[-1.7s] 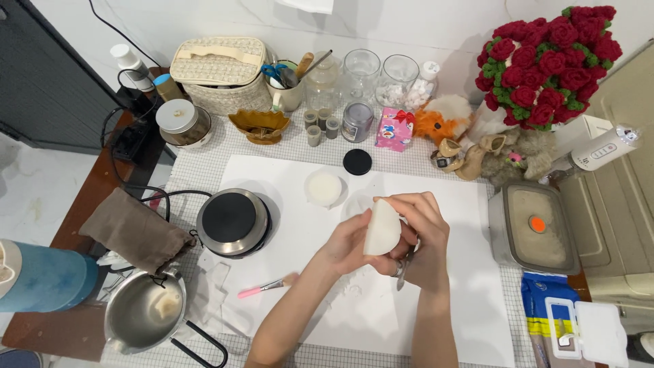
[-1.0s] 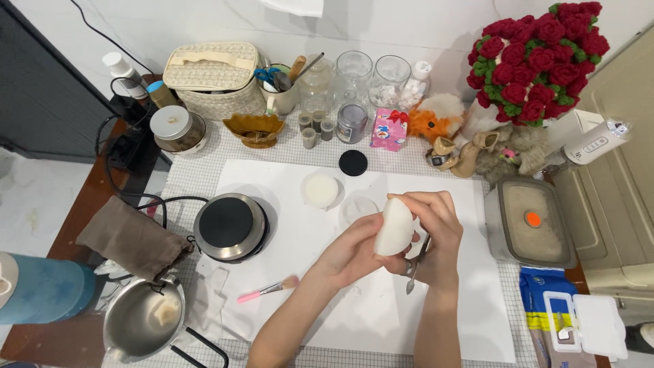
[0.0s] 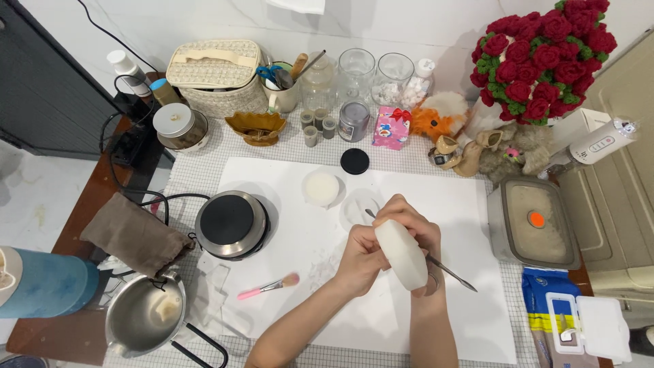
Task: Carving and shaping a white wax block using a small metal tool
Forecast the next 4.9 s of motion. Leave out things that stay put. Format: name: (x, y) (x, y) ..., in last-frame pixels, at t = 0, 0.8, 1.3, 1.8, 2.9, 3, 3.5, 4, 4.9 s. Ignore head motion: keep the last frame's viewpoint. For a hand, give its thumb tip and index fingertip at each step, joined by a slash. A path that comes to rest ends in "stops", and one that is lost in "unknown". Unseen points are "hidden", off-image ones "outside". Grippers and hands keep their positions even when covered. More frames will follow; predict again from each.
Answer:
large half-round white wax block: (402, 254) (400, 224) (400, 239) (385, 238) (369, 230) (374, 229) (434, 264) (430, 261) hidden
thin metal carving tool: (427, 257) (429, 254) (437, 254) (425, 250) (407, 251) (410, 255) (516, 254) (510, 248) (409, 251)
left hand: (411, 254)/(404, 257) (396, 273)/(400, 183) (402, 284)/(386, 190) (390, 277)/(387, 203) (364, 201)/(387, 240) (367, 204)/(393, 232) (437, 256)/(422, 243) (418, 237)/(398, 232) (386, 247)/(354, 208)
right hand: (417, 299)/(377, 227) (378, 255)/(398, 196) (393, 287)/(385, 210) (380, 281)/(376, 206) (355, 257)/(374, 201) (363, 272)/(381, 198) (500, 212)/(514, 195) (485, 207)/(509, 189) (406, 259)/(380, 235)

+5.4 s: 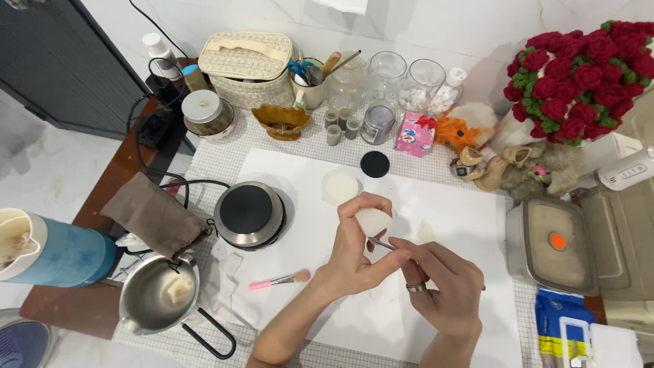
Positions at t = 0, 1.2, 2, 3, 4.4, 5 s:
small white wax wedge: (373, 221) (371, 223) (366, 222) (360, 225) (356, 237) (369, 224)
left hand: (405, 250)/(377, 206) (395, 239)/(374, 213) (392, 239)/(367, 214) (389, 238)/(360, 217) (386, 239)/(357, 230) (395, 243)/(374, 212)
right hand: (414, 252)/(395, 244) (403, 250)/(392, 244) (399, 252)/(391, 245) (401, 248)/(390, 243) (404, 241)/(389, 238) (403, 243)/(390, 240)

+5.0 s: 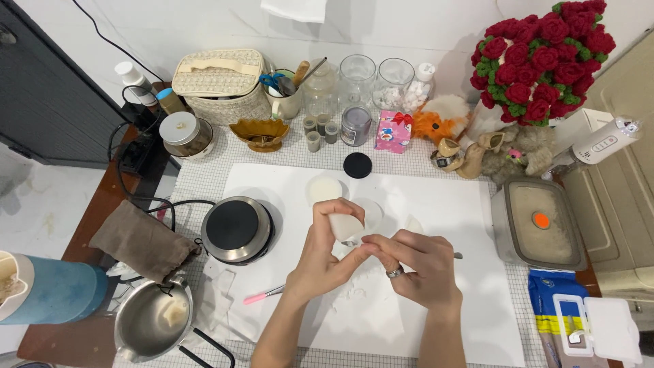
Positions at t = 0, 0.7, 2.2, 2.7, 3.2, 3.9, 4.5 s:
small white wax wedge: (345, 227) (342, 236) (349, 240) (345, 238) (350, 242) (348, 234) (347, 228)
left hand: (372, 242)/(349, 215) (369, 256)/(345, 222) (369, 247)/(356, 233) (374, 237)/(354, 231) (372, 247)/(361, 235) (374, 243)/(360, 226) (374, 236)/(356, 219)
right hand: (383, 241)/(370, 240) (376, 245)/(364, 248) (397, 243)/(372, 245) (375, 240)/(371, 234) stops

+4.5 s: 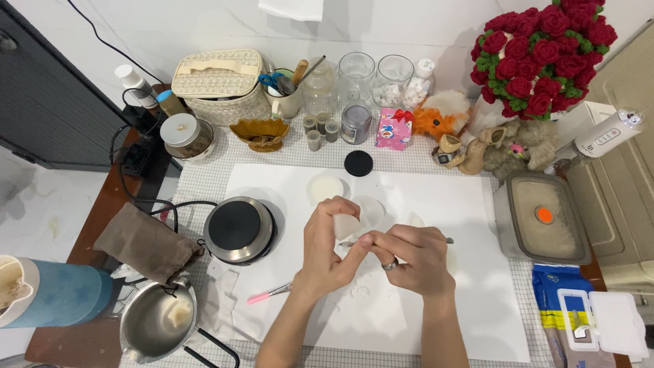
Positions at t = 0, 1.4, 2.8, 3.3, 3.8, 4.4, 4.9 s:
small white wax wedge: (345, 226) (349, 243) (343, 239) (343, 225) (346, 236) stops
thin metal carving tool: (395, 242) (401, 241) (407, 235) (432, 229) (431, 240) (434, 254) (448, 254)
left hand: (372, 233)/(355, 217) (375, 241)/(361, 237) (369, 224)/(359, 248) (371, 228)/(364, 213) (378, 229)/(372, 233) (368, 216)/(365, 224) (372, 235)/(350, 234)
right hand: (377, 240)/(370, 239) (376, 237)/(372, 239) (378, 227)/(379, 231) (398, 215)/(390, 216) (394, 230)/(395, 225) (398, 237)/(401, 233) (412, 236)/(411, 233)

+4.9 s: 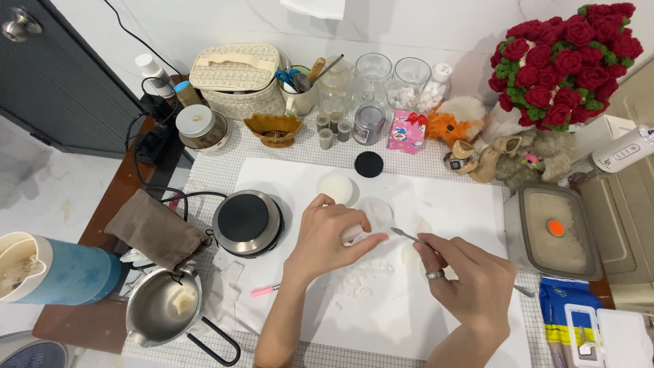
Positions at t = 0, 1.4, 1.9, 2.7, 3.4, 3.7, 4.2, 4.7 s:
small white wax wedge: (354, 234) (370, 228) (363, 237) (365, 243) (364, 249) (361, 247) (361, 251) (360, 245)
thin metal carving tool: (460, 261) (434, 260) (425, 264) (427, 269) (433, 266) (428, 263) (429, 260) (429, 257)
left hand: (384, 237)/(361, 235) (382, 243)/(382, 211) (390, 261)/(374, 222) (395, 267)/(370, 235) (397, 260)/(371, 242) (392, 257)/(371, 237) (393, 256)/(387, 239) (395, 252)/(390, 232)
right hand: (424, 241)/(423, 237) (409, 250)/(400, 243) (400, 258)/(388, 252) (408, 259)/(391, 256) (413, 254)/(397, 254) (405, 253)/(392, 254) (397, 257)/(395, 253) (397, 252)/(394, 248)

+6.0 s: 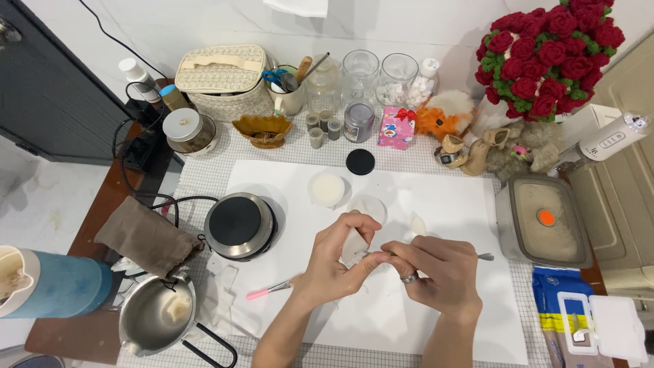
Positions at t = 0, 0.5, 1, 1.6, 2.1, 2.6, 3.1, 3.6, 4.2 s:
thin metal carving tool: (423, 255) (421, 254) (427, 255) (425, 250) (411, 258) (418, 260) (415, 252) (404, 254) (409, 255)
left hand: (385, 251)/(376, 230) (385, 254)/(382, 247) (390, 258)/(377, 211) (385, 248)/(388, 236) (385, 258)/(374, 228) (383, 260)/(374, 239) (377, 245)/(369, 246) (373, 247)/(365, 215) (377, 264)/(378, 224)
right hand: (390, 251)/(387, 252) (393, 248)/(391, 252) (397, 256)/(391, 248) (395, 249)/(390, 246) (401, 252)/(375, 259) (399, 251)/(384, 259) (384, 248)/(383, 243) (382, 244)/(378, 255) (391, 246)/(378, 251)

